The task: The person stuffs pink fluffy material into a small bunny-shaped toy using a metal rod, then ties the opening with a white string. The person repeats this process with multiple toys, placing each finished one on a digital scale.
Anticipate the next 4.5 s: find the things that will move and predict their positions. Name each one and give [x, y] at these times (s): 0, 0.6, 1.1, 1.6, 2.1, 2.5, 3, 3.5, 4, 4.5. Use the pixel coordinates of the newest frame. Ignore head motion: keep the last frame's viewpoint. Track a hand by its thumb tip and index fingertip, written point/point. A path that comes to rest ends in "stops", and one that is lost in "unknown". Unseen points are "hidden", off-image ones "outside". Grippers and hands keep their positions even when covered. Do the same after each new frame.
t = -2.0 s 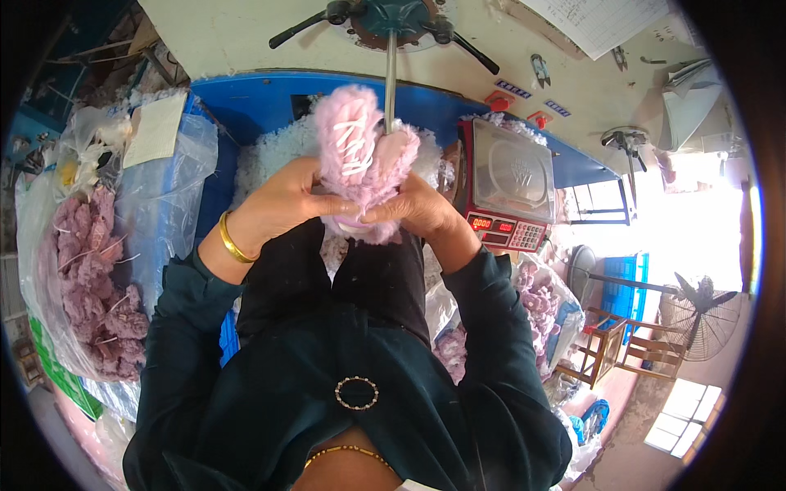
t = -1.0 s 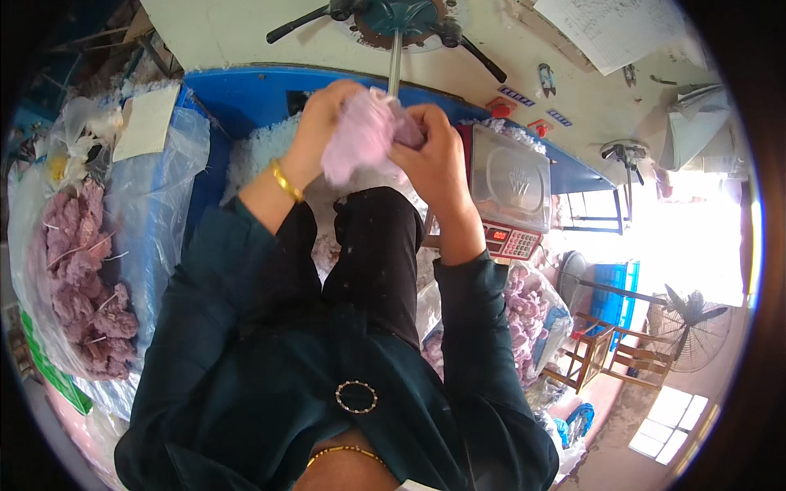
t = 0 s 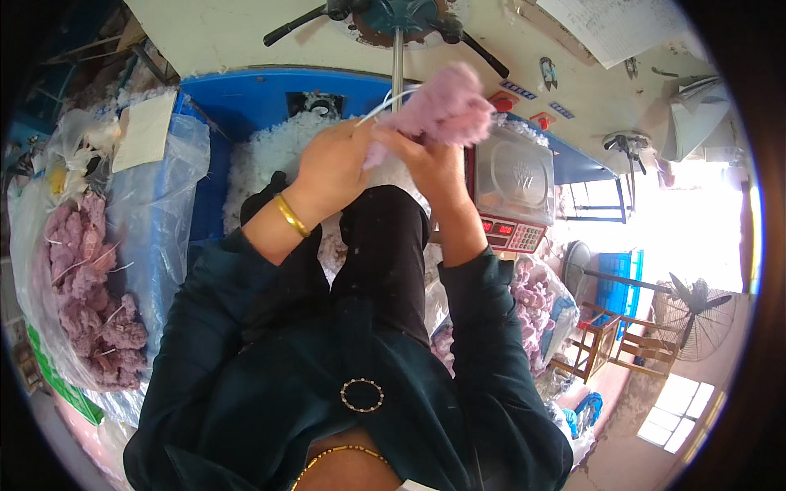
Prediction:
pink plush bunny: [415, 120] [399, 130] [377, 170] [375, 103] [376, 122] [376, 100] [372, 100] [377, 122] [374, 111] [368, 83]
left hand: [372, 156]/[375, 127] [390, 166]/[367, 143] [344, 143]/[363, 142] [376, 115]/[388, 122] [380, 177]/[363, 149] [377, 108]/[385, 119] [391, 116]/[389, 107] [383, 166]/[391, 143] [393, 175]/[394, 142] [389, 124]/[392, 100]
right hand: [390, 123]/[410, 103] [404, 87]/[409, 91] [386, 172]/[373, 166] [385, 84]/[406, 90] [394, 112]/[408, 121] [387, 53]/[400, 64] [382, 66]/[395, 78] [397, 123]/[410, 131] [394, 129]/[413, 142] [386, 81]/[402, 98]

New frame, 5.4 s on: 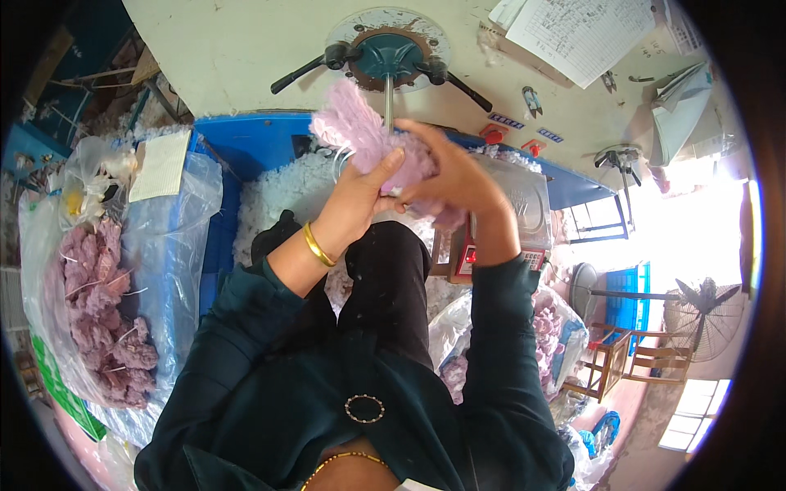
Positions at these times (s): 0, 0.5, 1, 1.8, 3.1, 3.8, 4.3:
pink plush bunny: [383, 150] [376, 140] [394, 141] [383, 168] [422, 217] hidden hidden
pink plush bunny: hidden hidden hidden hidden hidden [107, 235] [177, 234]
left hand: [395, 156]/[398, 151] [400, 184]/[375, 143] [406, 144]/[376, 121] [379, 190]/[361, 160] [324, 267]/[322, 255] [128, 243]/[112, 244] [160, 224]/[168, 220]
right hand: [402, 182]/[407, 126] [377, 193]/[400, 135] [386, 141]/[390, 114] [354, 203]/[393, 148] [425, 258]/[437, 220] [538, 298]/[545, 287] [387, 241]/[378, 220]

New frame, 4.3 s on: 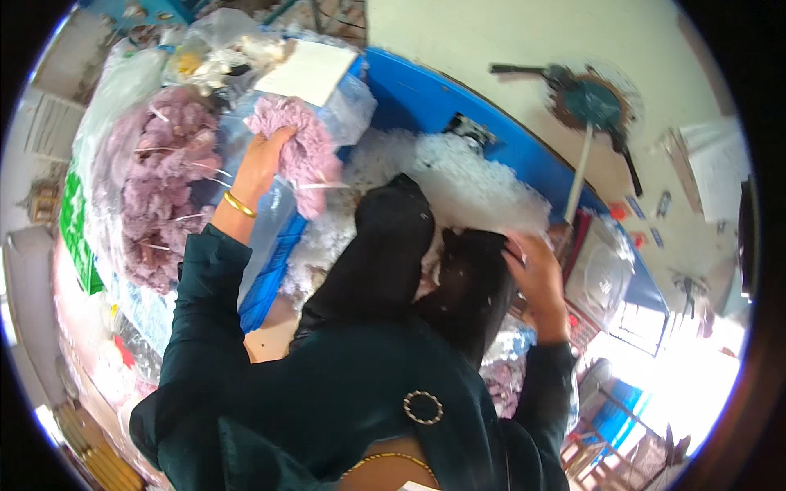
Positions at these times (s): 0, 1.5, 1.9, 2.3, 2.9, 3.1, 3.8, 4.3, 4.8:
pink plush bunny: [301, 147] [529, 202] [513, 144] [513, 122] [517, 157] [505, 132] [511, 156] [483, 201] [504, 132]
left hand: [287, 129]/[296, 129] [519, 176]/[533, 171] [506, 148]/[514, 141] [511, 105]/[511, 97] [509, 166]/[517, 148] [525, 168]/[512, 143] [505, 152]/[505, 131] [501, 188]/[506, 148] [516, 107]/[512, 119]
right hand: [509, 256]/[511, 234] [555, 225]/[557, 215] [537, 187]/[554, 182] [544, 115]/[542, 112] [524, 169]/[551, 153] [525, 98]/[534, 96] [536, 140]/[537, 151] [489, 181]/[491, 170] [514, 125]/[517, 122]

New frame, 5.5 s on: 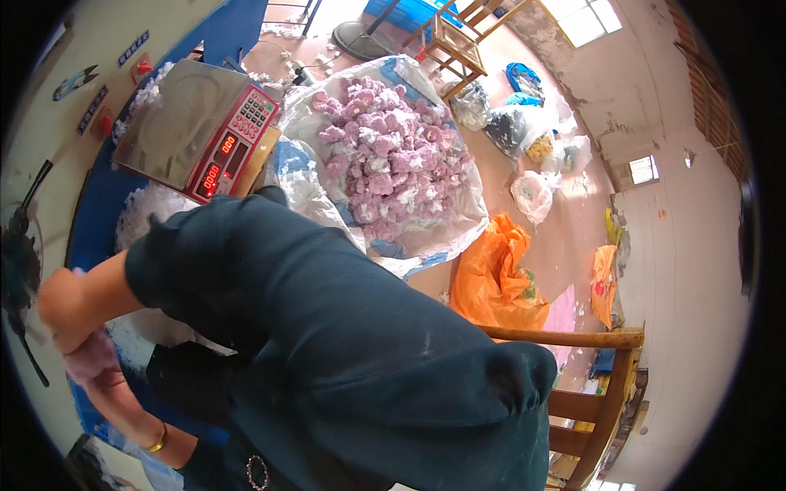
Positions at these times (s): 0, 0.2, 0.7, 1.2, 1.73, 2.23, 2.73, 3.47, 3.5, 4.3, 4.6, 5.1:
pink plush bunny: [86, 350] [62, 322] [67, 333] [93, 346] [66, 309] [49, 280] [53, 313] [70, 287] [70, 295] [65, 317] [68, 325] [56, 297]
left hand: [82, 367]/[73, 347] [67, 338]/[56, 323] [71, 330]/[65, 315] [84, 380]/[76, 332] [108, 316]/[88, 306] [91, 298]/[77, 293] [95, 321]/[78, 314] [62, 309]/[67, 282] [63, 311]/[66, 284] [97, 328]/[71, 318] [91, 336]/[65, 327] [90, 332]/[62, 333]
right hand: [65, 336]/[65, 324] [43, 321]/[44, 306] [49, 320]/[46, 303] [69, 336]/[67, 322] [79, 297]/[85, 283] [56, 290]/[54, 285] [63, 300]/[73, 292] [59, 275]/[61, 262] [58, 284]/[57, 268] [102, 332]/[53, 297] [103, 346]/[54, 292] [51, 316]/[41, 284]

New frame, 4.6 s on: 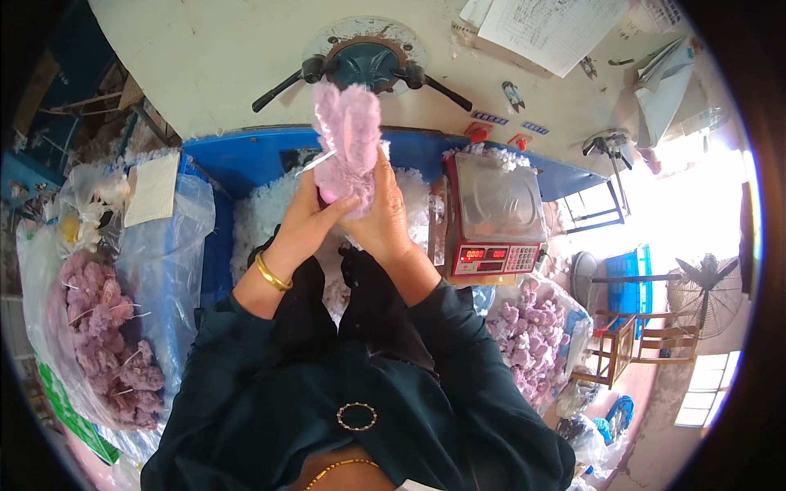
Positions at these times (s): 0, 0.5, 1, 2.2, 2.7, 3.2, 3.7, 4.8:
pink plush bunny: [348, 160] [370, 142] [370, 166] [504, 206] [334, 188] [358, 155] [420, 255] hidden
tuft of white stuffing: hidden hidden hidden hidden [370, 143] [360, 177] [351, 208] hidden
left hand: [360, 199]/[341, 155] [358, 194]/[332, 149] [353, 233]/[345, 199] [314, 268]/[313, 250] [365, 227]/[357, 200] [375, 200]/[352, 155] [350, 233]/[352, 214] [123, 258]/[116, 245]
right hand: [332, 203]/[375, 140] [352, 137]/[363, 114] [343, 179]/[370, 136] [509, 191]/[514, 197] [369, 208]/[383, 170] [361, 194]/[376, 148] [418, 285]/[415, 247] [490, 174]/[495, 173]

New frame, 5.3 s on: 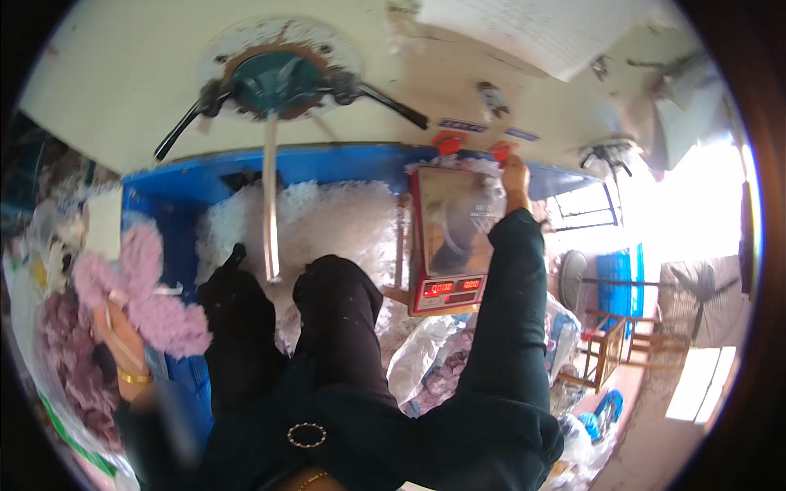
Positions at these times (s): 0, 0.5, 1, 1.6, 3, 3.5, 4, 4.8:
pink plush bunny: [145, 295] [201, 265] [257, 279] [289, 328] [292, 222] [303, 196] [299, 181] [279, 212]
left hand: [111, 298]/[112, 285] [165, 247]/[167, 226] [249, 322]/[240, 293] [280, 341]/[284, 313] [273, 263]/[275, 237] [287, 259]/[271, 239] [304, 252]/[267, 226] [278, 270]/[255, 233]
right hand: [503, 155]/[503, 156] [426, 177]/[425, 177] [280, 293]/[279, 268] [304, 363]/[283, 344] [309, 192]/[307, 175] [290, 157]/[306, 134] [287, 114]/[302, 100] [330, 185]/[326, 172]

